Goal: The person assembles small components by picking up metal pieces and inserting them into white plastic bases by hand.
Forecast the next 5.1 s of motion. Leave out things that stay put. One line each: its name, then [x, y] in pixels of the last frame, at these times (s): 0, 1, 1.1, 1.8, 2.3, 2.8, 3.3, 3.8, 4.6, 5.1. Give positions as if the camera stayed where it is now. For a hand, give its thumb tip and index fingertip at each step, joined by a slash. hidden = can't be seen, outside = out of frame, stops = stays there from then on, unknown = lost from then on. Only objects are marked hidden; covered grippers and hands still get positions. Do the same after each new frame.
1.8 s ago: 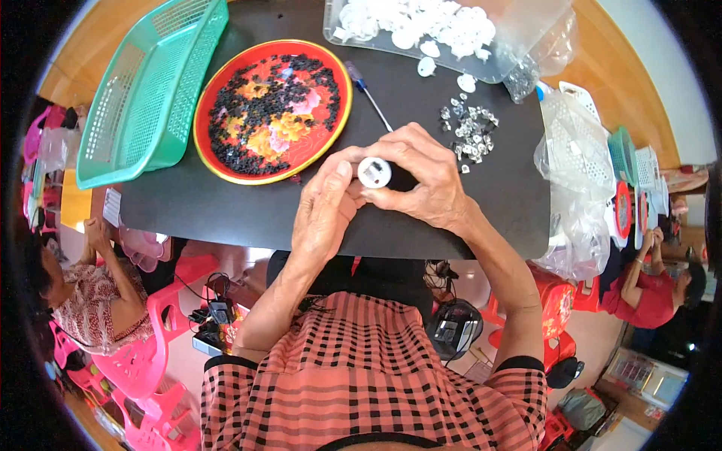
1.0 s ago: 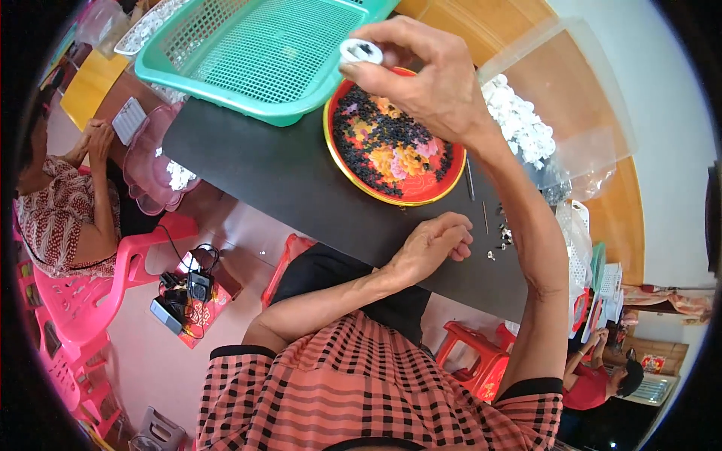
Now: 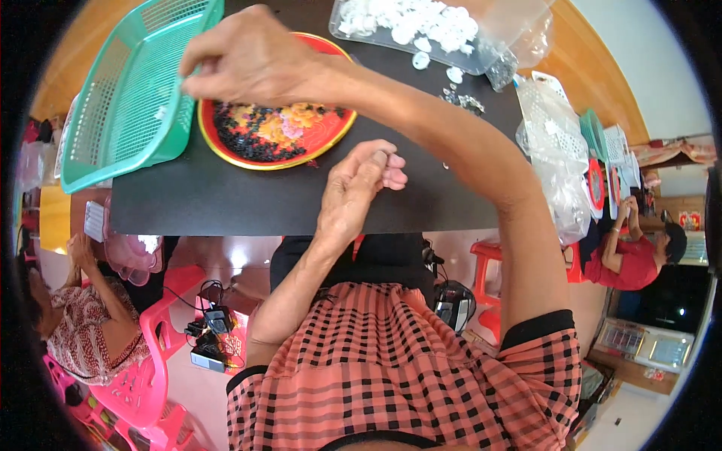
white round plastic base: [455, 74] [455, 74] [455, 74] [435, 75] [398, 110] [386, 137] [392, 137] [397, 146] [402, 147] [400, 152]
left hand: [376, 153]/[394, 151] [368, 155]/[388, 155] [369, 155]/[389, 156] [368, 155]/[386, 155] [380, 142]/[377, 125] [388, 138]/[386, 126] [387, 139]/[389, 135] [379, 132]/[392, 136] [382, 140]/[393, 140] [381, 142]/[391, 140]
right hand: [194, 89]/[195, 76] [457, 88]/[454, 78] [464, 82]/[460, 71] [444, 74]/[445, 71] [410, 113]/[406, 110] [402, 132]/[395, 128] [401, 134]/[393, 126] [402, 132]/[392, 131] [405, 134]/[398, 123] [407, 136]/[400, 127]

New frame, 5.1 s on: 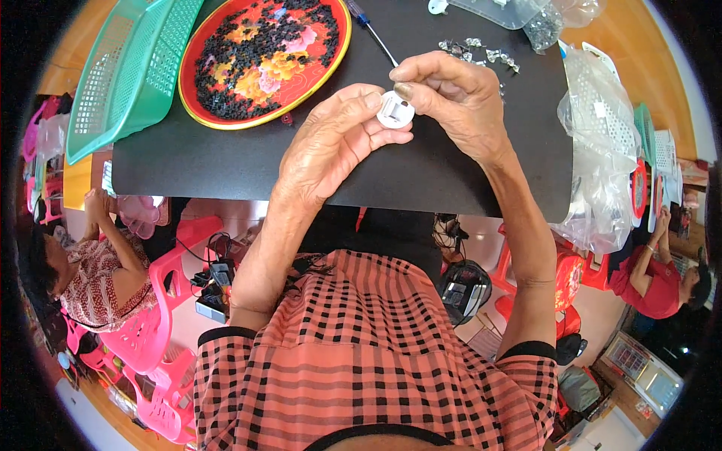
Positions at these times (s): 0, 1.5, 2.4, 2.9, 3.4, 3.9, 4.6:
white round plastic base: [395, 109] [403, 125] [398, 130] [398, 130] [398, 130] [398, 128] [382, 109]
small silver metal piece: hidden hidden hidden hidden hidden [432, 70] [385, 109]
left hand: [368, 96]/[387, 94] [385, 118]/[403, 112] [378, 122]/[398, 116] [377, 122]/[397, 113] [379, 121]/[398, 116] [378, 119]/[397, 114] [364, 108]/[377, 94]
right hand: [404, 90]/[396, 78] [410, 77]/[405, 66] [463, 57]/[460, 46] [462, 54]/[458, 46] [449, 62]/[446, 57] [445, 72]/[441, 65] [398, 113]/[398, 110]

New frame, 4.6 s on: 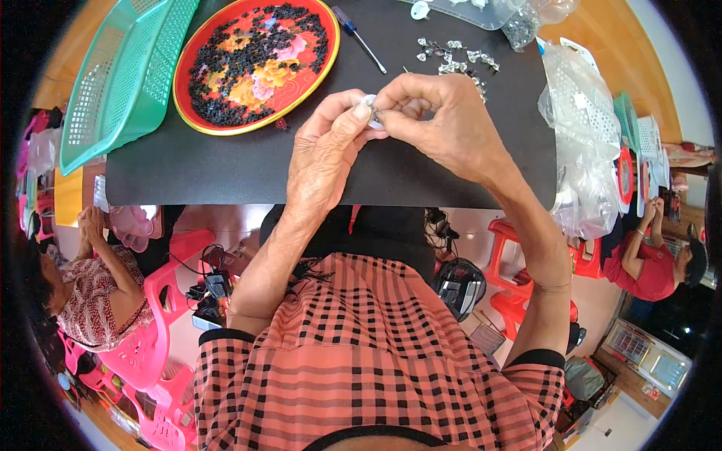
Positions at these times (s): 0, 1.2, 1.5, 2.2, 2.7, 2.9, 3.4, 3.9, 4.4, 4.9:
left hand: [354, 111]/[366, 97] [341, 98]/[376, 107] [339, 99]/[372, 103] [346, 103]/[383, 109] [344, 102]/[384, 108] [347, 103]/[384, 108] [352, 104]/[383, 105] [345, 100]/[384, 108] stops
right hand: [386, 114]/[386, 112] [386, 124]/[370, 107] [388, 122]/[372, 108] [392, 119]/[381, 106] [391, 122]/[382, 102] [392, 125]/[382, 104] [390, 133]/[392, 127] [394, 123]/[383, 110] [391, 132]/[383, 116] [390, 122]/[377, 113]

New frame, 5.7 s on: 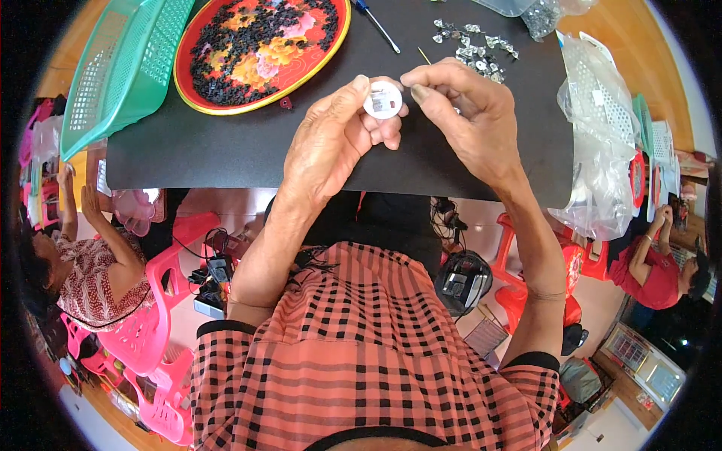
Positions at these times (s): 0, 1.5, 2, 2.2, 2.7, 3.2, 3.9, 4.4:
left hand: [355, 77]/[396, 89] [364, 75]/[398, 80] [363, 85]/[386, 79] [357, 78]/[375, 68] [349, 77]/[384, 76] [353, 81]/[390, 81] [352, 78]/[386, 78] [352, 79]/[389, 74]
right hand: [419, 95]/[410, 87] [390, 114]/[397, 76] [392, 111]/[392, 70] [386, 113]/[382, 74] [382, 107]/[382, 72] [387, 109]/[394, 78] [386, 107]/[376, 68] [386, 110]/[376, 68]

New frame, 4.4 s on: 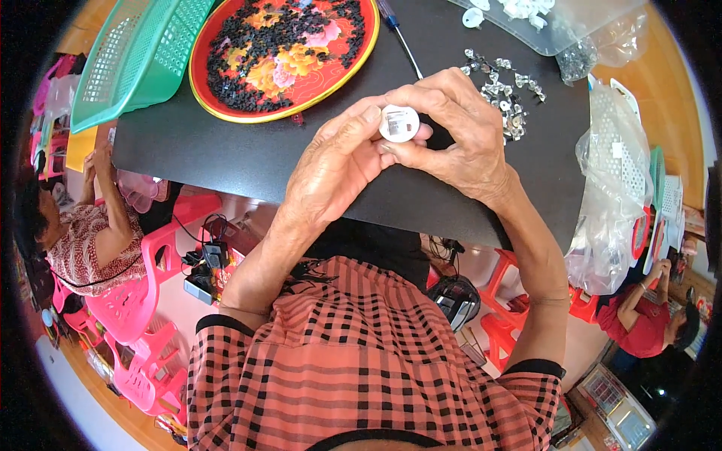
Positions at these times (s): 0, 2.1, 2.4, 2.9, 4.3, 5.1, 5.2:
white round plastic base: [398, 123] [416, 131] [419, 132] [425, 136] [420, 134] stops
small silver metal piece: [396, 123] [415, 131] hidden hidden hidden hidden hidden
left hand: [370, 108]/[410, 104] [391, 117]/[424, 117] [394, 115]/[430, 121] [401, 123]/[434, 124] [395, 114]/[433, 121] [398, 119]/[430, 117] [394, 114]/[431, 117]
right hand: [401, 141]/[397, 98] [326, 43]/[326, 38] [317, 55]/[316, 50] [318, 54]/[318, 45] [318, 68]/[313, 64] [321, 65]/[315, 61] [325, 65]/[318, 60]

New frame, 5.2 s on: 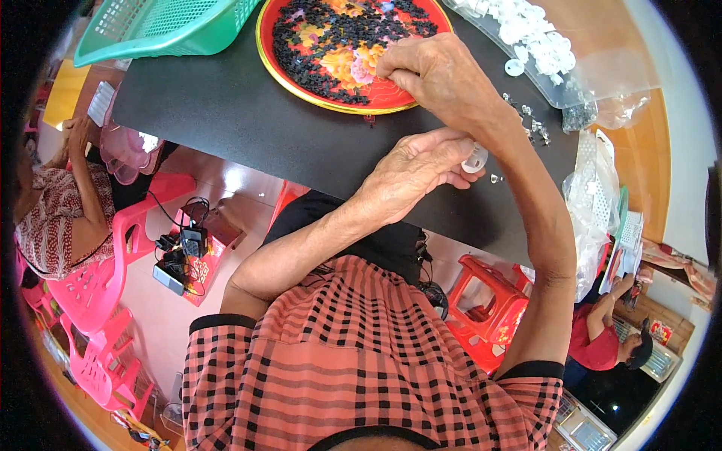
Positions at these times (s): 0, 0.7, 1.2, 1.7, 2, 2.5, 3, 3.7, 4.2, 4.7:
white round plastic base: [474, 158] [473, 157] [471, 154] [468, 150] [460, 143] [458, 143] [461, 147] stops
small black piece: hidden hidden hidden [426, 74] [485, 123] [470, 139] [469, 139] [469, 139] [468, 141] hidden
right hand: [397, 74]/[390, 67] [403, 79]/[393, 69] [398, 74]/[389, 64] [439, 74]/[435, 64] [500, 129]/[498, 123] [484, 143]/[483, 136] [481, 146]/[484, 140] [485, 141]/[484, 136] [481, 147]/[482, 139] [482, 149]/[486, 145]

